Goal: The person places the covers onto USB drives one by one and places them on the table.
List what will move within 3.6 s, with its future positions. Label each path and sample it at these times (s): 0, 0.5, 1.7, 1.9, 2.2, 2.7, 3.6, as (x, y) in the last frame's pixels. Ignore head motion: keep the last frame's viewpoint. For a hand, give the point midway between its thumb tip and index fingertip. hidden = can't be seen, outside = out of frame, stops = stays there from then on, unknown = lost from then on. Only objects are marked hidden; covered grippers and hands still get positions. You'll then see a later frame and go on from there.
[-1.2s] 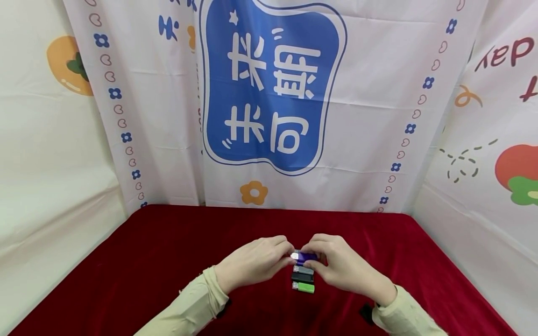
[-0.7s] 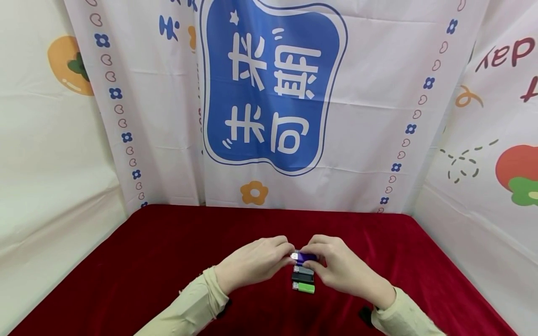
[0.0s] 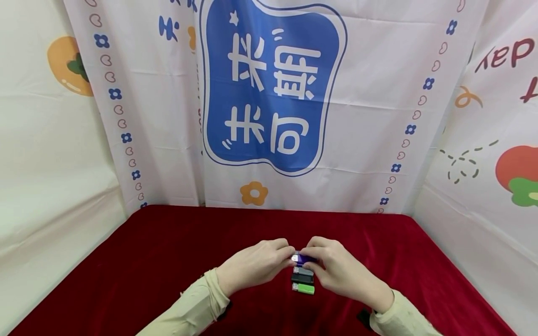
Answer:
purple USB drive with clear cap: (304, 259) (303, 264) (300, 292) (300, 298) (300, 299) stops
left hand: (286, 261) (284, 265) (274, 263) (272, 264) (270, 266) (274, 269) (265, 248)
right hand: (293, 262) (292, 267) (295, 295) (296, 299) (298, 300) (301, 295) (336, 248)

